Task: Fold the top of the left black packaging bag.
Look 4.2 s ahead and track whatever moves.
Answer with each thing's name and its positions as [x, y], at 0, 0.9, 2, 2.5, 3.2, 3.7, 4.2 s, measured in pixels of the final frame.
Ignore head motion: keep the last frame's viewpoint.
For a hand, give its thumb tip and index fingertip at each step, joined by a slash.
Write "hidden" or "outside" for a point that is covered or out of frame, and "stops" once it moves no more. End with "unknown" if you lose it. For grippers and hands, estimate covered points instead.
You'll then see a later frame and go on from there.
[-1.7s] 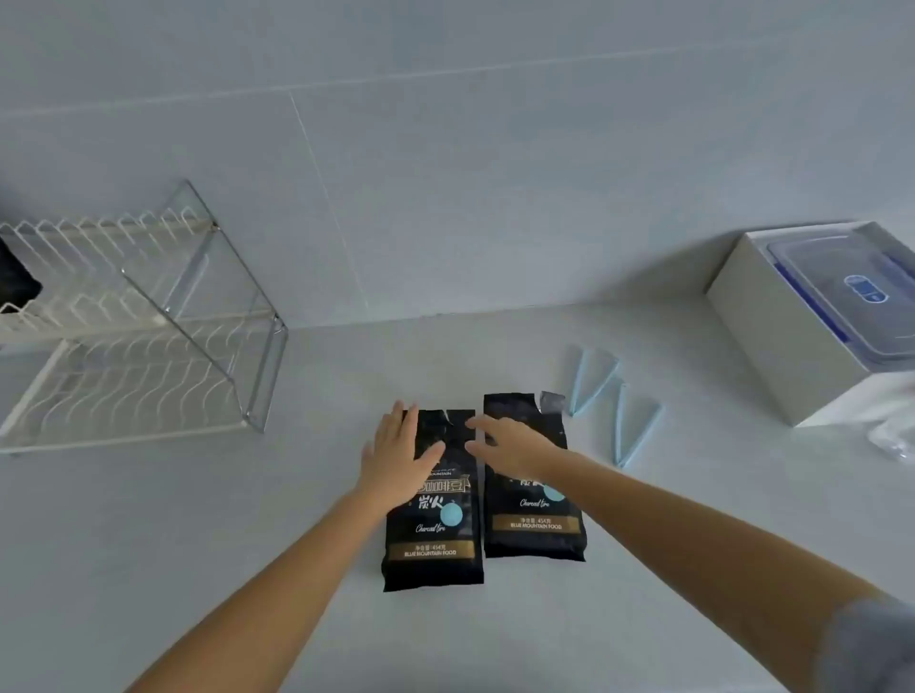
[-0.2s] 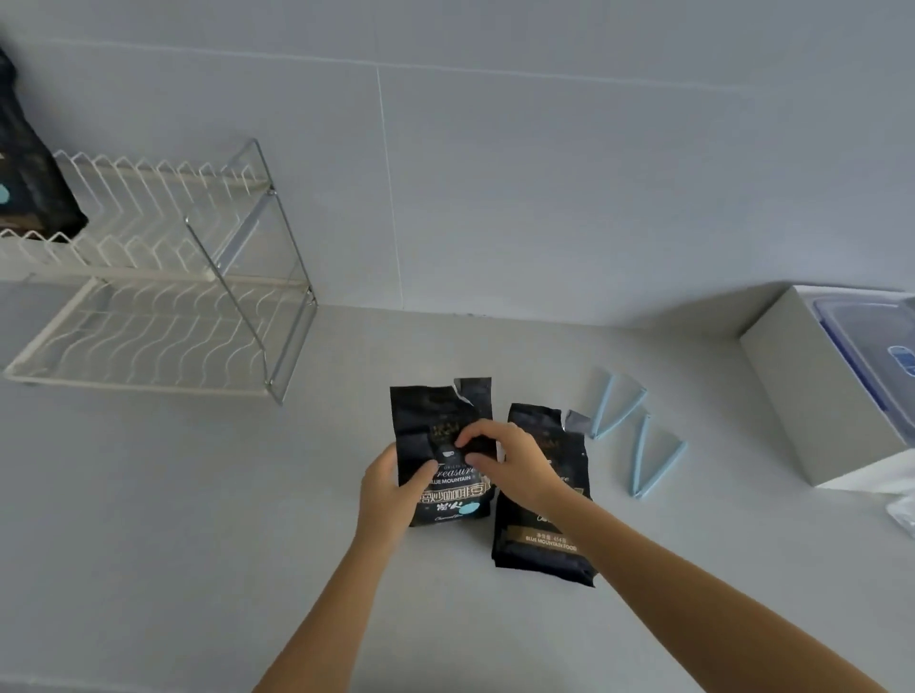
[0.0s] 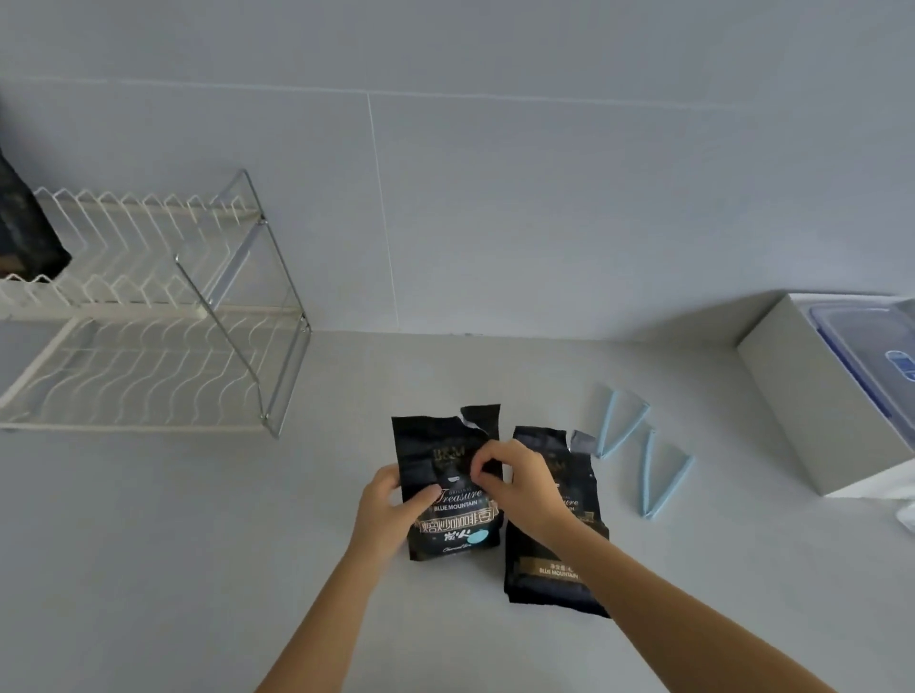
black coffee bag: [450, 486] [451, 483] [463, 469] [460, 483] [457, 501] [457, 517] [459, 516]
left hand: [436, 484]/[423, 469] [452, 481]/[436, 465] [373, 476]/[376, 471] [423, 454]/[406, 443] [431, 481]/[432, 460] [435, 487]/[436, 482] [447, 491]/[444, 461]
right hand: [478, 473]/[464, 473] [468, 476]/[470, 449] [493, 456]/[498, 438] [513, 452]/[533, 429] [470, 501]/[474, 455] [484, 478]/[478, 477] [498, 461]/[483, 459]

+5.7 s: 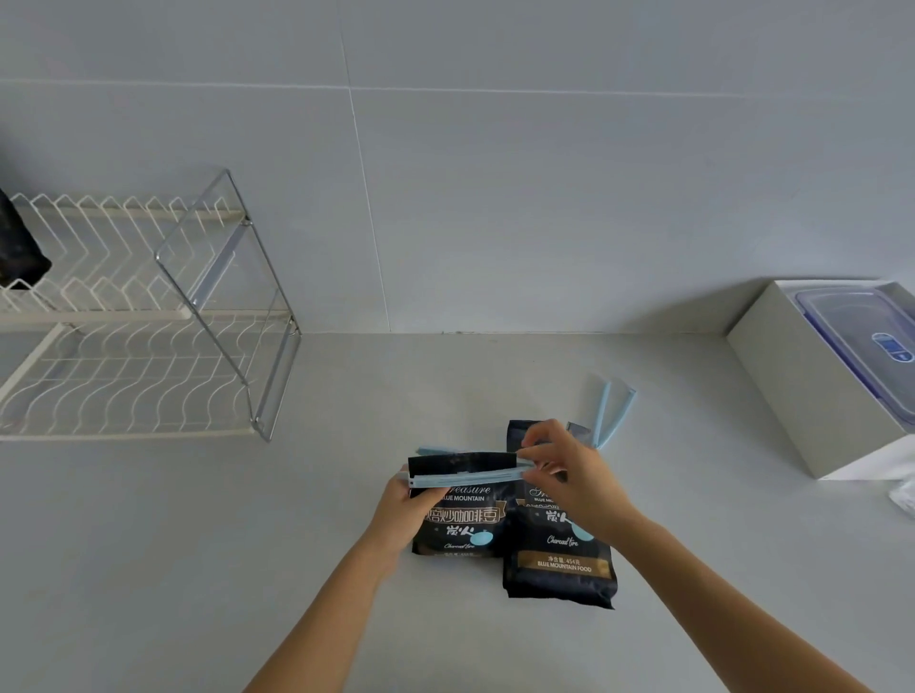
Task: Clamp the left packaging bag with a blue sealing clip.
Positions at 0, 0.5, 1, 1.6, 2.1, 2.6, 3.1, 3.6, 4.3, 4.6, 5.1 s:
black coffee bag: [462, 509] [459, 513] [451, 523] [448, 530] [445, 525] [446, 519] [445, 535] [445, 536] [461, 515] [495, 529] [496, 540]
light blue sealing clip: [472, 473] [451, 486] [451, 471] [450, 478] [450, 476] [454, 474] [457, 493] [459, 492] [471, 489] [464, 497] [462, 517]
left hand: [451, 477]/[455, 465] [451, 479]/[447, 477] [430, 499]/[429, 498] [422, 506]/[425, 502] [397, 466]/[402, 478] [400, 459]/[406, 466] [407, 490]/[420, 507] [408, 485]/[415, 503] [452, 446]/[460, 463] [517, 481]/[508, 475] [508, 505]/[505, 507]
right hand: [521, 470]/[521, 450] [464, 481]/[457, 448] [400, 477]/[405, 463] [387, 487]/[403, 476] [392, 483]/[409, 474] [399, 468]/[412, 465] [401, 493]/[413, 495] [403, 496]/[412, 496] [524, 468]/[505, 467] [521, 473]/[511, 479] [525, 502]/[509, 506]

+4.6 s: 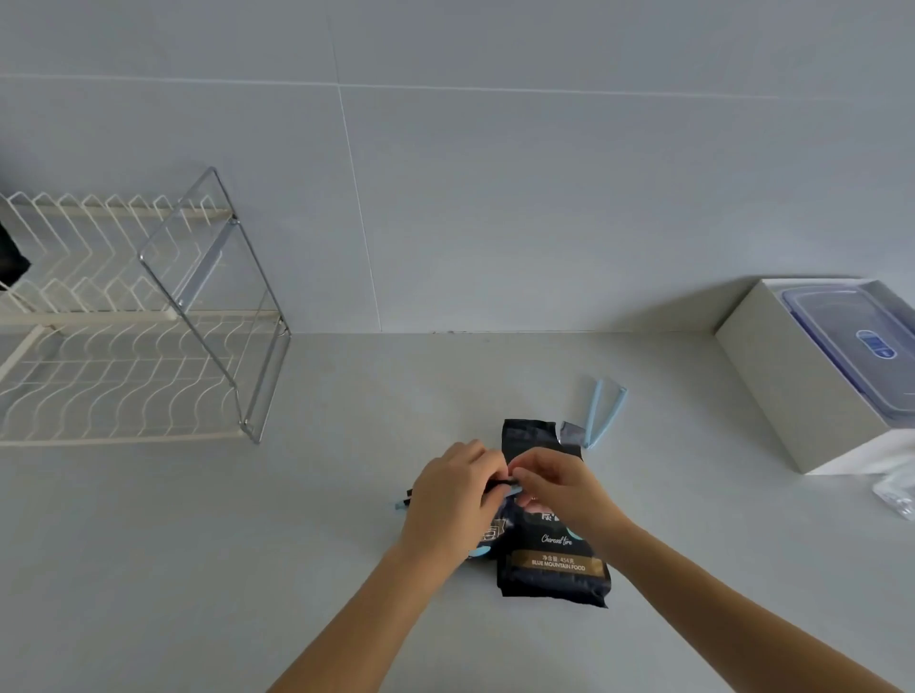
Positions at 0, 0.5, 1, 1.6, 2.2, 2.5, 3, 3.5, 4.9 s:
black coffee bag: [489, 529] [490, 540] [476, 546] [479, 534] [449, 515] [450, 518] [451, 520] [449, 522] [478, 515]
light blue sealing clip: [457, 497] [455, 518] [447, 521] [448, 511] [444, 486] [441, 491] [445, 491] [442, 491] [449, 495]
left hand: [510, 481]/[502, 475] [502, 505]/[499, 507] [504, 520]/[495, 504] [509, 497]/[492, 504] [429, 488]/[438, 448] [428, 484]/[429, 472] [431, 476]/[429, 480] [422, 479]/[424, 466] [495, 485]/[490, 484]
right hand: [514, 473]/[505, 478] [519, 502]/[503, 506] [507, 514]/[493, 509] [507, 503]/[507, 504] [446, 482]/[441, 455] [447, 466]/[447, 466] [456, 464]/[454, 471] [408, 468]/[411, 462] [500, 471]/[497, 476]

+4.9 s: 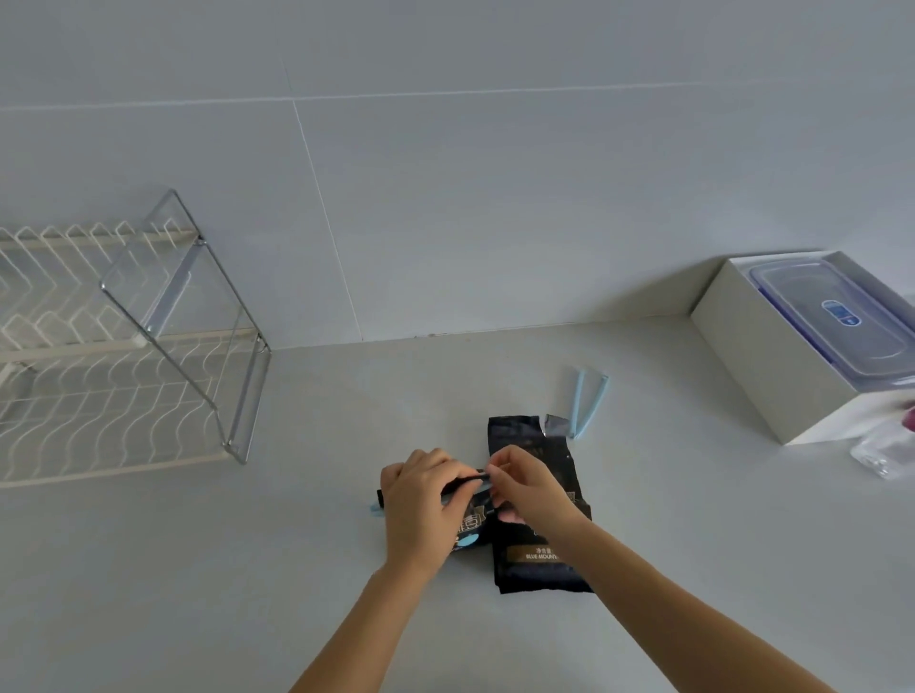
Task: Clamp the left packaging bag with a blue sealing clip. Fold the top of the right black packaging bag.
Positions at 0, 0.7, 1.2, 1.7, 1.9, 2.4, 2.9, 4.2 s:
black coffee bag: [467, 514] [402, 530] [403, 520] [396, 508] stops
black coffee bag: [538, 507] [538, 507] [538, 507] [542, 504] [540, 511] [555, 496] [557, 516] [543, 504]
light blue sealing clip: [436, 497] [398, 496] [398, 462] stops
left hand: [481, 483]/[476, 482] [438, 472]/[441, 483] [419, 451]/[415, 431] [459, 477]/[473, 450] [504, 471]/[489, 439] [502, 458]/[490, 449] [542, 516]/[529, 480] [537, 492]/[520, 486]
right hand: [486, 469]/[484, 474] [476, 469]/[467, 479] [561, 463]/[565, 447] [555, 467]/[553, 453] [558, 469]/[552, 458] [583, 481]/[577, 470] [585, 496]/[576, 476] [581, 419]/[564, 435]

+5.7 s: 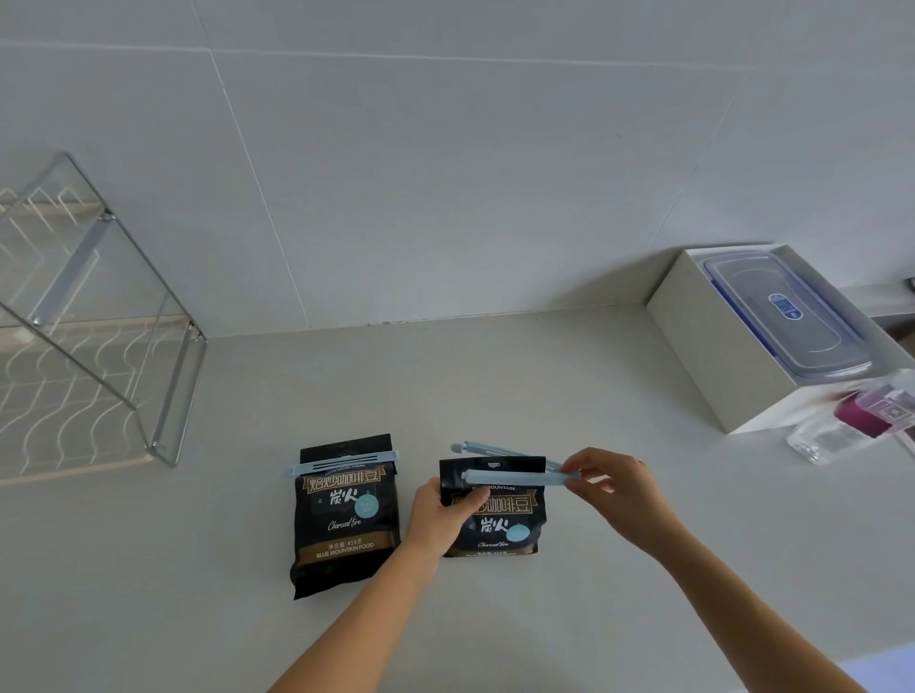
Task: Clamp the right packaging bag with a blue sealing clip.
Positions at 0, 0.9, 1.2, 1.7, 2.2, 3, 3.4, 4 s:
light blue sealing clip: [515, 469] [485, 470] [466, 479] [479, 479] [479, 470] [484, 479] [487, 486] [488, 486]
left hand: [488, 490]/[478, 484] [489, 488]/[480, 479] [484, 489]/[478, 486] [460, 507]/[468, 497] [421, 476]/[417, 469] [436, 465]/[424, 491] [440, 468]/[451, 475] [450, 490]/[454, 485]
right hand: [568, 481]/[563, 479] [521, 481]/[511, 447] [463, 488]/[463, 452] [428, 483]/[432, 467] [429, 476]/[436, 461] [428, 485]/[436, 473] [442, 472]/[444, 478] [433, 492]/[437, 478]

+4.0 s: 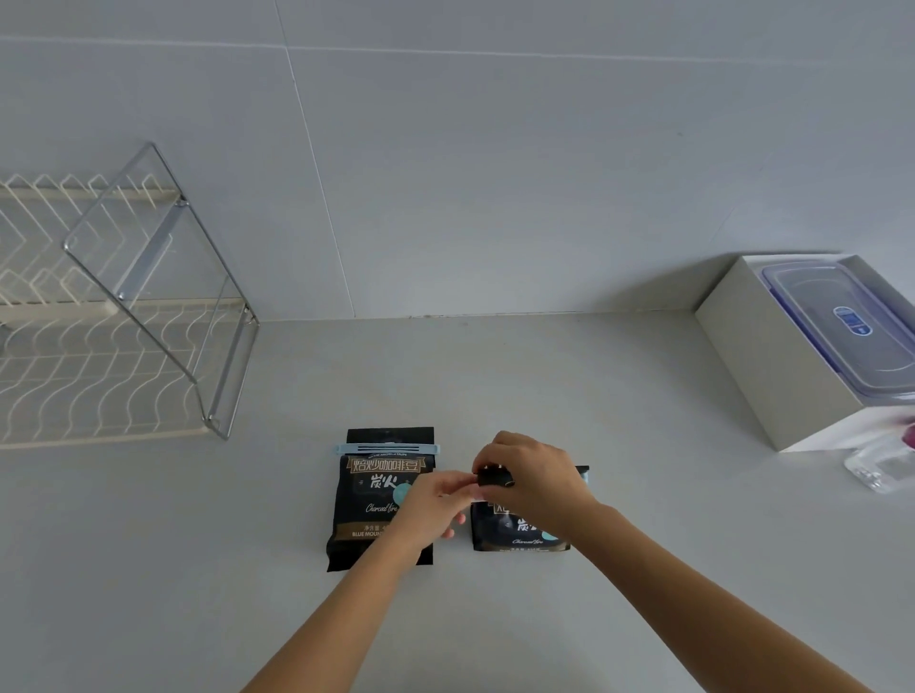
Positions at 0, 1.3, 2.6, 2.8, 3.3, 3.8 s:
black coffee bag: [522, 514] [545, 514] [548, 517] [550, 518] [537, 515] [543, 522]
light blue sealing clip: [525, 483] [529, 490] [525, 496] [527, 496] [542, 476] [520, 492]
left hand: [486, 483]/[490, 479] [586, 476]/[580, 465] [576, 474]/[572, 475] [578, 478]/[577, 479] [591, 471]/[592, 455] [567, 476]/[565, 480]
right hand: [470, 483]/[475, 471] [587, 461]/[568, 475] [582, 484]/[562, 482] [583, 487]/[562, 484] [585, 481]/[570, 475] [579, 475]/[558, 469]

